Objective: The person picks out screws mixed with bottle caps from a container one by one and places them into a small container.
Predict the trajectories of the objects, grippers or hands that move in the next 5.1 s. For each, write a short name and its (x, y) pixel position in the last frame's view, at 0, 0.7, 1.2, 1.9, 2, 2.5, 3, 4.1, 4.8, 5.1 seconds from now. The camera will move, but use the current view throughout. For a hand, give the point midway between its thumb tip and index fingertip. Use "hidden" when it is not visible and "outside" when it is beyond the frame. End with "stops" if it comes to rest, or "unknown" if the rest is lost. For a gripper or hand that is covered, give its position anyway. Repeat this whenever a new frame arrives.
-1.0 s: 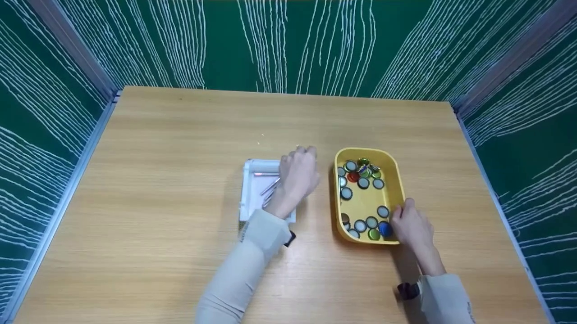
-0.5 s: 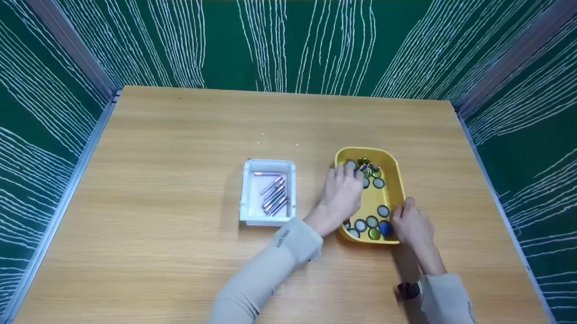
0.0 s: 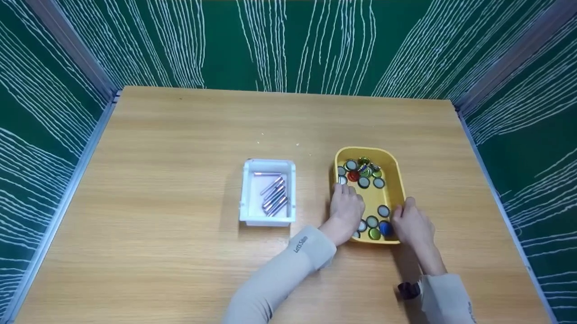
silver metal screw: hidden hidden hidden hidden hidden (374, 209) (378, 189) (302, 145) (276, 161) (276, 166)
left hand: (365, 201) (367, 201) (372, 206) (373, 211) (372, 211) (376, 210) (379, 192) (305, 150) (278, 165) (282, 169)

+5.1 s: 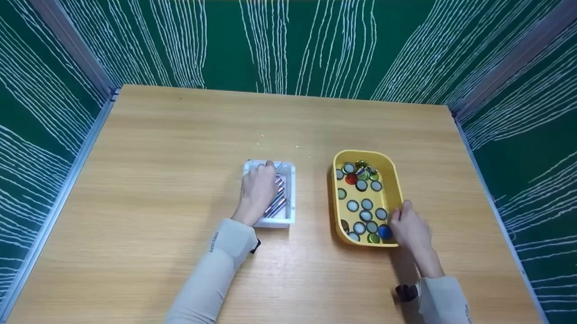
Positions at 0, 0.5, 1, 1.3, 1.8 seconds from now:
left hand: (282, 171) (283, 183) (282, 187) (284, 189) (278, 161)

